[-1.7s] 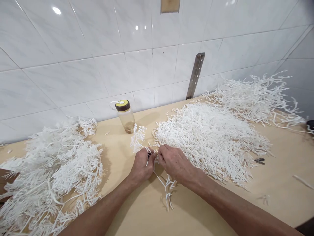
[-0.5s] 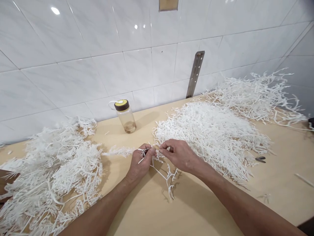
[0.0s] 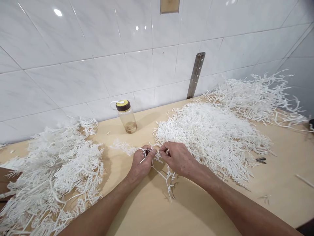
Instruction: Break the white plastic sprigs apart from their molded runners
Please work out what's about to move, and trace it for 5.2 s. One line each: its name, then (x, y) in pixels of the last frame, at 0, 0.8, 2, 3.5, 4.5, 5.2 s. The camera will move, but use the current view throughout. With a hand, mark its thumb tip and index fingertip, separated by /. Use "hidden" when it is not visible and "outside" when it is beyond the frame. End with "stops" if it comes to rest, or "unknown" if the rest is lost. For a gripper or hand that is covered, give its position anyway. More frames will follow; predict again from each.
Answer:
white plastic branched runner with sprigs: (150, 164) (151, 164) (170, 176) (155, 169) (153, 174) (152, 176)
left hand: (157, 149)/(155, 155) (158, 150)/(155, 156) (175, 176)/(175, 177) (151, 142)/(153, 146) (149, 140)/(152, 148) (156, 146)/(153, 151)
right hand: (164, 152)/(162, 156) (161, 153)/(161, 155) (159, 158)/(155, 161) (149, 156)/(152, 160) (159, 143)/(159, 147) (160, 145)/(158, 148)

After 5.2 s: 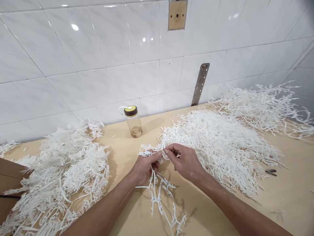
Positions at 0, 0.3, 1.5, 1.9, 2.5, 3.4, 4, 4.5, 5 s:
left hand: (162, 151)/(159, 155) (164, 154)/(159, 159) (166, 154)/(163, 157) (165, 153)/(163, 156) (166, 155)/(162, 158) (162, 150)/(155, 162) (162, 150)/(156, 162) (165, 153)/(156, 161) (165, 153)/(161, 155)

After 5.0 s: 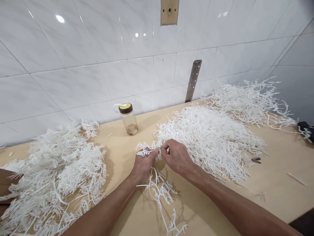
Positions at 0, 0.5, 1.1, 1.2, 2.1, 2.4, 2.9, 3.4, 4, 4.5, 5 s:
left hand: (161, 149)/(157, 151) (160, 150)/(155, 156) (158, 145)/(155, 154) (159, 146)/(155, 154) (158, 148)/(156, 153) (158, 147)/(154, 154) (160, 147)/(153, 157) (160, 149)/(155, 155) (160, 148)/(151, 157) (160, 149)/(155, 155) (156, 145)/(152, 152)
right hand: (164, 148)/(163, 151) (175, 137)/(175, 141) (161, 149)/(159, 152) (161, 150)/(159, 152) (161, 149)/(160, 152) (162, 149)/(160, 152) (162, 150)/(159, 152) (162, 149)/(161, 152) (162, 147)/(162, 151) (171, 137)/(172, 140) (160, 147)/(159, 149)

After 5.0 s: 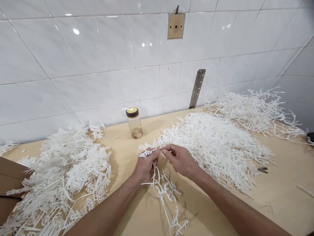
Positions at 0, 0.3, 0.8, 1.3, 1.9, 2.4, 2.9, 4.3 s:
right hand: (165, 150)/(163, 152) (163, 152)/(167, 157) (164, 154)/(166, 156) (162, 152)/(164, 157) (162, 155)/(162, 157) (162, 155)/(164, 160) (162, 158)/(161, 164) (168, 153)/(168, 154)

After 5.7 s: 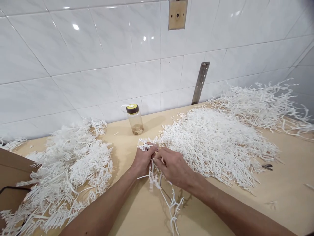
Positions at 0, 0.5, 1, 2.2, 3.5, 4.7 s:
white plastic branched runner with sprigs: (158, 176) (160, 177) (159, 175) (158, 176) (156, 173) (154, 170)
left hand: (159, 143)/(155, 148) (164, 147)/(160, 154) (162, 147)/(158, 155) (161, 146)/(159, 151) (158, 144)/(154, 148) (160, 145)/(155, 148)
right hand: (157, 161)/(156, 166) (179, 138)/(178, 139) (180, 134)/(179, 136) (164, 152)/(165, 154) (162, 160)/(166, 163) (163, 152)/(158, 149)

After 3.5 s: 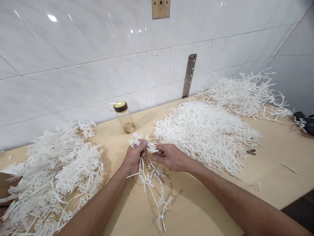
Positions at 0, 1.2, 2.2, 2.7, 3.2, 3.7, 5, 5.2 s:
left hand: (149, 141)/(145, 146) (150, 143)/(146, 146) (156, 148)/(153, 153) (158, 150)/(154, 154) (158, 150)/(154, 156) (159, 155)/(154, 159) (155, 147)/(150, 154) (155, 147)/(150, 153)
right hand: (154, 157)/(158, 160) (155, 149)/(150, 147) (158, 148)/(154, 149) (160, 148)/(159, 152) (162, 150)/(160, 155) (163, 146)/(162, 150) (159, 146)/(154, 147) (159, 147)/(155, 146)

